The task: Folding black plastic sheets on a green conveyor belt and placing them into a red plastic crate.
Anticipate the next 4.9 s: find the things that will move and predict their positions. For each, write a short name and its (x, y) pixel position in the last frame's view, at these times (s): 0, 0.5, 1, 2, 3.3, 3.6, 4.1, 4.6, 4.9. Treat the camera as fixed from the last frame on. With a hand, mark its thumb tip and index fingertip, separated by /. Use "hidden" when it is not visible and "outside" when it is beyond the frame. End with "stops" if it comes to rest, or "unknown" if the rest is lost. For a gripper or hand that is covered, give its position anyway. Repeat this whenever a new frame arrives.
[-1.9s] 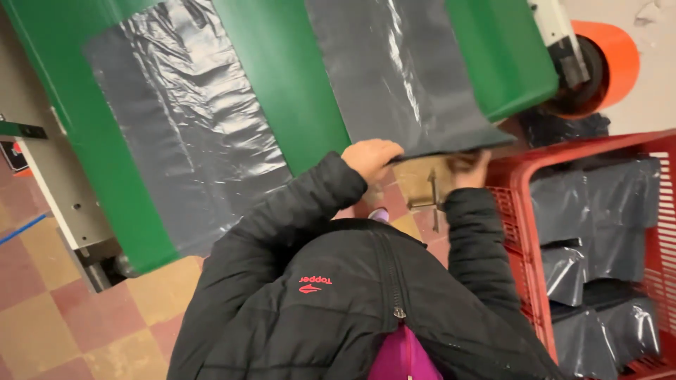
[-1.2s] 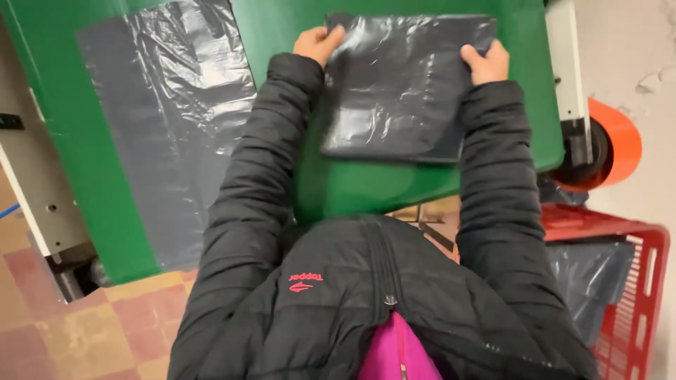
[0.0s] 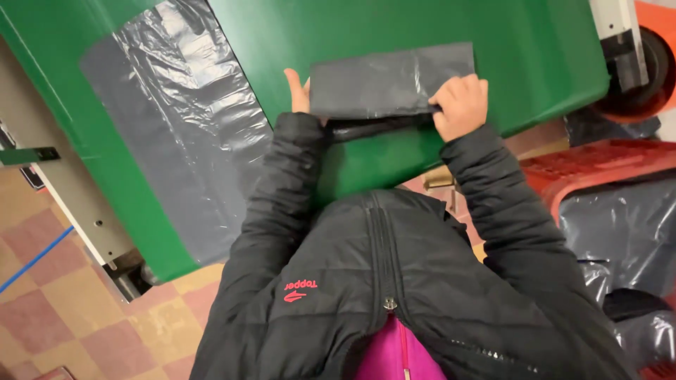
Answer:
black plastic sheet: (391, 84) (400, 104) (401, 113) (377, 155) stops
black plastic sheet: (180, 132) (180, 132) (180, 132) (180, 132) (245, 86) (244, 80) (238, 83) (222, 122) (223, 135)
left hand: (291, 65)/(324, 61) (356, 153)/(355, 134) (382, 137)/(377, 136) (290, 167)/(278, 169) (134, 87)/(133, 82) (141, 87)/(124, 73) (172, 95)/(146, 74) (94, 144)/(135, 118) (172, 196)/(155, 182)
right hand: (438, 103)/(437, 101) (440, 125)/(437, 119) (382, 166)/(366, 155) (345, 182)/(340, 171) (247, 44)/(237, 30) (242, 2)/outside (226, 15)/outside (223, 153)/(216, 155) (237, 169)/(235, 171)

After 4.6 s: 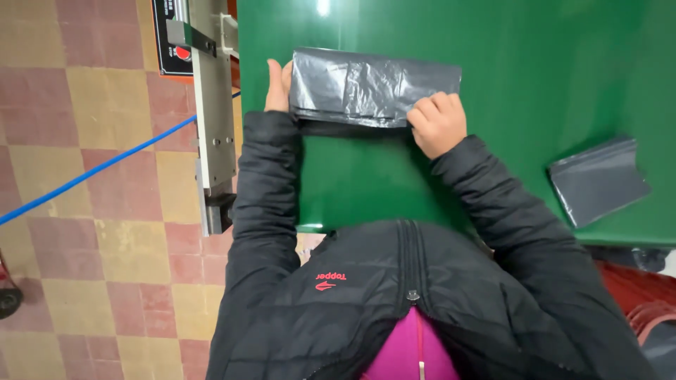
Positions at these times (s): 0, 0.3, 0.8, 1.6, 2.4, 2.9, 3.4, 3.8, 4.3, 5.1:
black plastic sheet: (599, 180) (599, 180) (599, 180) (599, 180) outside outside hidden hidden hidden hidden
black plastic sheet: (372, 91) (373, 109) (390, 121) (473, 141) (554, 155) (635, 254) (662, 349) outside hidden hidden
black plastic sheet: hidden hidden hidden hidden hidden hidden hidden hidden (529, 182) (556, 127)
left hand: (270, 61)/(307, 53) (320, 143)/(322, 122) (357, 142)/(358, 145) (454, 135)/(449, 125) (553, 141)/(543, 123) (668, 271)/outside (644, 289)/(661, 287) (609, 276)/(620, 270) (517, 246)/(532, 229) (530, 178)/(540, 170)
right hand: (415, 118)/(413, 117) (407, 140)/(408, 141) (376, 170)/(371, 159) (488, 160)/(508, 148) (576, 169)/(616, 163) (652, 274)/outside outside outside unknown

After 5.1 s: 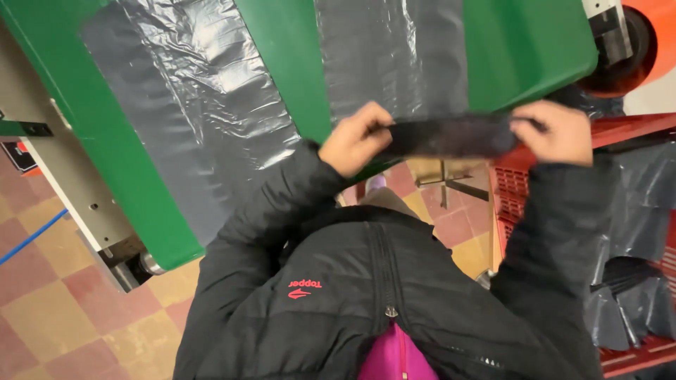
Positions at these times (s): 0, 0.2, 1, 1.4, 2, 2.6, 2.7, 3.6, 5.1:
black plastic sheet: (399, 74) (414, 51) (412, 50) (394, 82) (403, 85) (421, 93) (420, 97) (412, 85) (412, 85)
black plastic sheet: (190, 111) (190, 111) (190, 111) (190, 111) (190, 111) (190, 111) (190, 111) (221, 136) (221, 37)
left hand: (383, 136)/(389, 125) (353, 17)/(355, 15) (363, 18)/(352, 4) (321, 43)/(361, 44) (358, 130)/(358, 111) (388, 73)/(377, 95) (390, 84)/(375, 95) (195, 213)/(192, 219) (137, 22)/(127, 12)
right hand: (513, 122)/(518, 115) outside outside (438, 40)/(442, 35) (436, 115)/(436, 111) (429, 128)/(423, 119) (434, 120)/(430, 113) (286, 206)/(254, 198) outside

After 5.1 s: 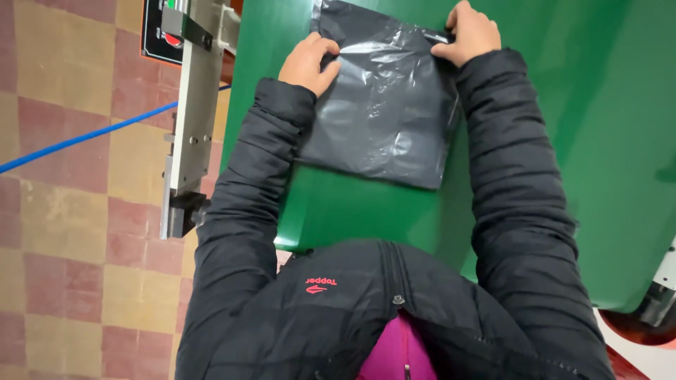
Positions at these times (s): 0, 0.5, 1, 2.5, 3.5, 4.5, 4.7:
black plastic sheet: (549, 243) (549, 243) (549, 243) (549, 243) (496, 194) hidden hidden
black plastic sheet: (380, 97) (375, 104) (365, 147) (476, 184) (504, 167) outside outside
left hand: (338, 67)/(334, 53) (370, 89)/(380, 75) (309, 157)/(292, 122) (467, 178)/(469, 170) (508, 162)/(505, 147) (567, 360)/(590, 357) (557, 352)/(577, 351)
right hand: (436, 47)/(453, 24) (422, 62)/(430, 51) (396, 176)/(397, 178) (488, 204)/(502, 197) (533, 192)/(562, 184) outside outside

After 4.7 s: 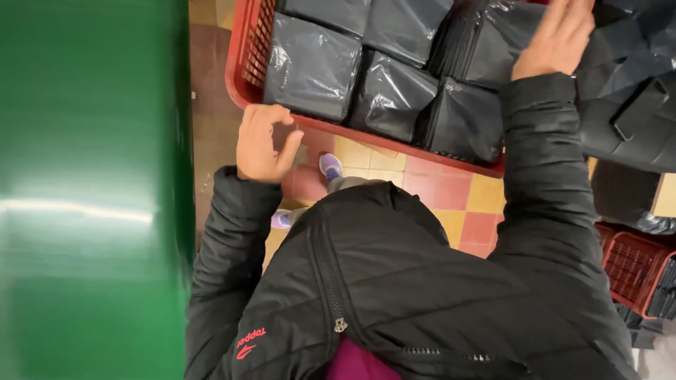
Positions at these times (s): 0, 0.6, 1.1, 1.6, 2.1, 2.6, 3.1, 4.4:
black plastic sheet: hidden outside (35, 107) (19, 152) (4, 80) (2, 68) (10, 95) (73, 81)
left hand: (297, 133)/(287, 116) (232, 163)/(206, 155) (160, 156)/(126, 146) (120, 226)/(116, 219) outside outside outside (50, 105)/(54, 109)
right hand: (537, 51)/(565, 4) outside (236, 122)/(219, 112) (211, 98)/(185, 60) outside outside outside (104, 84)/(93, 74)

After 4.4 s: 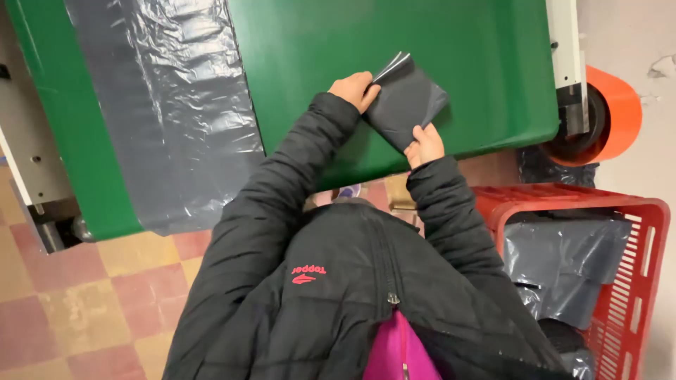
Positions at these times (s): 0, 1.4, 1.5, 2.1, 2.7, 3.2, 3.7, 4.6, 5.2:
black plastic sheet: (405, 102) (388, 187) (388, 187) (388, 187) (388, 187) (388, 187) (388, 187) (388, 187) hidden
black plastic sheet: (167, 111) (209, 126) (198, 122) (226, 73) (225, 78) (201, 102) (202, 110) (256, 121) (363, 138)
left hand: (378, 89)/(367, 86) (161, 204)/(152, 199) (134, 210)/(122, 213) (131, 57)/(132, 53) (155, 70)/(123, 38) (94, 69)/(143, 62) (157, 145)/(153, 141) (216, 108)/(202, 100) (340, 111)/(334, 100)
right hand: (415, 126)/(412, 112) (248, 223)/(231, 215) (243, 214)/(232, 207) (286, 36)/(281, 32) (259, 25)/(267, 3) (220, 133)/(209, 131) (223, 150)/(210, 140) (263, 152)/(262, 138) (384, 147)/(415, 139)

